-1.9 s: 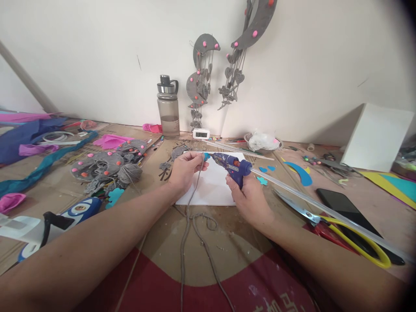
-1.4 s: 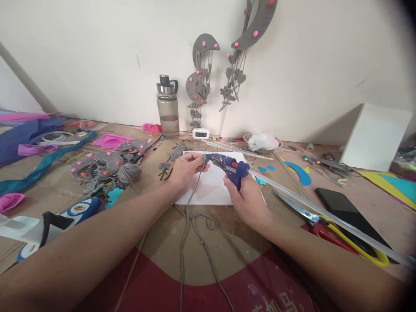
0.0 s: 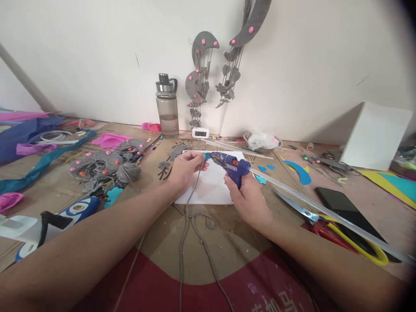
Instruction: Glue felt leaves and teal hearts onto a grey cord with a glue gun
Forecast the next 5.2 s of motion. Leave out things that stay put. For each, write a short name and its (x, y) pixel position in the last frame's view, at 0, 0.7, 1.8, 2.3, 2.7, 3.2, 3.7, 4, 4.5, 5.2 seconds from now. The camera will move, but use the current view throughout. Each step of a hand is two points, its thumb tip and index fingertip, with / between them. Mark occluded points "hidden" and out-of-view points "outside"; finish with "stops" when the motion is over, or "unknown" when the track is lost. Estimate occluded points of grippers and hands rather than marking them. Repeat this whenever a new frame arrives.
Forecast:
blue hot glue gun: (233, 166) (233, 166) (234, 167) (234, 166) (236, 166) (236, 164) (237, 171) (225, 164) stops
small teal felt heart: (207, 157) (207, 157) (206, 156) (207, 156) (206, 154) (209, 155) (216, 162) (218, 163) (222, 167) (221, 167)
grey yarn cord: (187, 205) (187, 205) (187, 205) (187, 205) (187, 205) (188, 204) (190, 204) (189, 204) (227, 212) (229, 229)
left hand: (208, 156)/(203, 159) (208, 155)/(204, 159) (207, 156)/(203, 158) (207, 155)/(203, 158) (206, 155)/(202, 157) (206, 155)/(204, 157) (216, 161)/(213, 160) (215, 161)/(215, 161) (218, 166)/(219, 166) (220, 165)/(219, 168)
right hand: (227, 175)/(226, 167) (226, 176)/(225, 166) (226, 177)/(226, 166) (227, 176)/(226, 166) (228, 175)/(227, 169) (235, 162)/(236, 178) (237, 166)/(247, 176) (226, 166)/(230, 169) (225, 167)/(228, 170) (227, 166)/(226, 174)

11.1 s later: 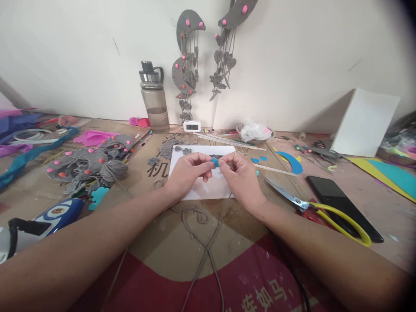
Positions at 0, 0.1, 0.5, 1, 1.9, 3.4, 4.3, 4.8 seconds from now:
blue hot glue gun: (216, 156) (216, 156) (216, 156) (226, 164) (225, 154) (227, 158) (222, 163) (221, 163)
small teal felt heart: (215, 162) (214, 161) (209, 156) (199, 149) (194, 148) (197, 151) stops
grey yarn cord: (222, 218) (224, 218) (224, 212) (214, 207) (210, 203) (214, 205) stops
left hand: (216, 164)/(213, 164) (216, 163)/(212, 163) (209, 157)/(207, 156) (198, 150)/(198, 149) (195, 149)/(194, 149) (198, 152)/(196, 153) stops
right hand: (220, 162)/(221, 166) (220, 161)/(219, 164) (223, 155)/(220, 154) (227, 174)/(236, 176) (226, 168)/(223, 162) (223, 171)/(222, 165) (220, 174)/(219, 164) (219, 175)/(219, 165)

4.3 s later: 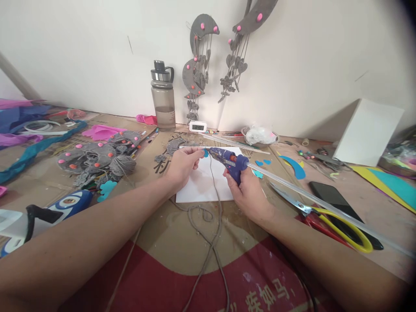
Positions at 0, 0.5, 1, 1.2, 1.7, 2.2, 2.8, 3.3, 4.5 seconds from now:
blue hot glue gun: (232, 163) (231, 163) (233, 164) (230, 164) (231, 164) (240, 160) (248, 157) hidden (251, 159)
small teal felt heart: (206, 153) (205, 153) (205, 153) (205, 154) (206, 154) (206, 153) (212, 155) (214, 158) (216, 158)
left hand: (207, 152)/(205, 154) (206, 152)/(205, 153) (207, 154)/(204, 154) (207, 154)/(205, 155) (207, 154)/(205, 154) (207, 153)/(206, 151) (212, 153)/(211, 153) (216, 157)/(213, 153) (217, 158)/(216, 157)
right hand: (227, 174)/(226, 164) (227, 175)/(227, 165) (227, 175)/(227, 164) (226, 176)/(225, 165) (226, 177)/(225, 168) (232, 171)/(232, 166) (236, 167)/(235, 164) unknown

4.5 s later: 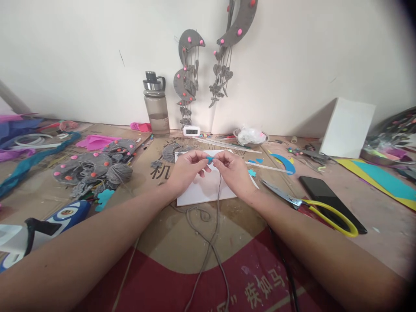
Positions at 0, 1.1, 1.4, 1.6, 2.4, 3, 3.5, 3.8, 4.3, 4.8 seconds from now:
blue hot glue gun: (237, 156) (237, 156) (237, 156) (237, 156) (237, 156) (237, 156) (230, 163) (236, 152) (229, 145) (223, 159)
small teal felt heart: (210, 160) (210, 163) (211, 162) (207, 161) (196, 154) stops
grey yarn cord: (218, 205) (219, 205) (220, 205) (220, 204) (218, 201) (181, 203) stops
left hand: (211, 160)/(210, 159) (210, 161)/(208, 163) (211, 161)/(209, 163) (207, 159)/(205, 160) (196, 152)/(194, 153) stops
right hand: (215, 160)/(214, 163) (216, 163)/(216, 166) (217, 162)/(216, 166) (215, 164)/(215, 167) (210, 164)/(209, 167) (233, 151)/(234, 158) (231, 169)/(237, 172) (236, 163)/(237, 161) (223, 157)/(224, 150) (218, 170)/(219, 163)

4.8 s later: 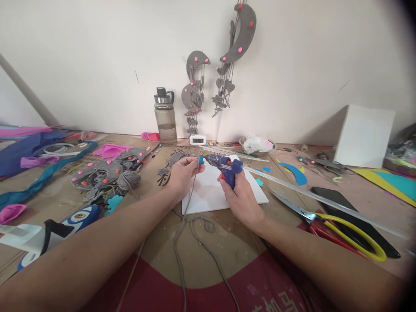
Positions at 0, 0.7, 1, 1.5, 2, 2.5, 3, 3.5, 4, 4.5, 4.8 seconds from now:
small teal felt heart: (201, 160) (203, 161) (203, 162) (204, 162) (203, 162) (203, 161) (203, 161) (203, 161) (203, 161) (211, 164) (215, 169)
left hand: (202, 159)/(198, 160) (204, 160)/(201, 162) (204, 160)/(200, 162) (204, 160)/(201, 162) (205, 161)/(200, 162) (205, 161)/(201, 162) (205, 161)/(200, 162) (205, 161)/(201, 162) (204, 161)/(200, 161) (210, 167)/(208, 166) (213, 171)/(214, 173)
right hand: (222, 178)/(223, 171) (223, 180)/(224, 171) (222, 180)/(224, 173) (222, 181)/(224, 174) (221, 181)/(223, 174) (222, 181)/(224, 174) (222, 181)/(224, 173) (222, 181)/(222, 175) (228, 172)/(229, 170) (229, 169)/(235, 170) (215, 173)/(221, 172)

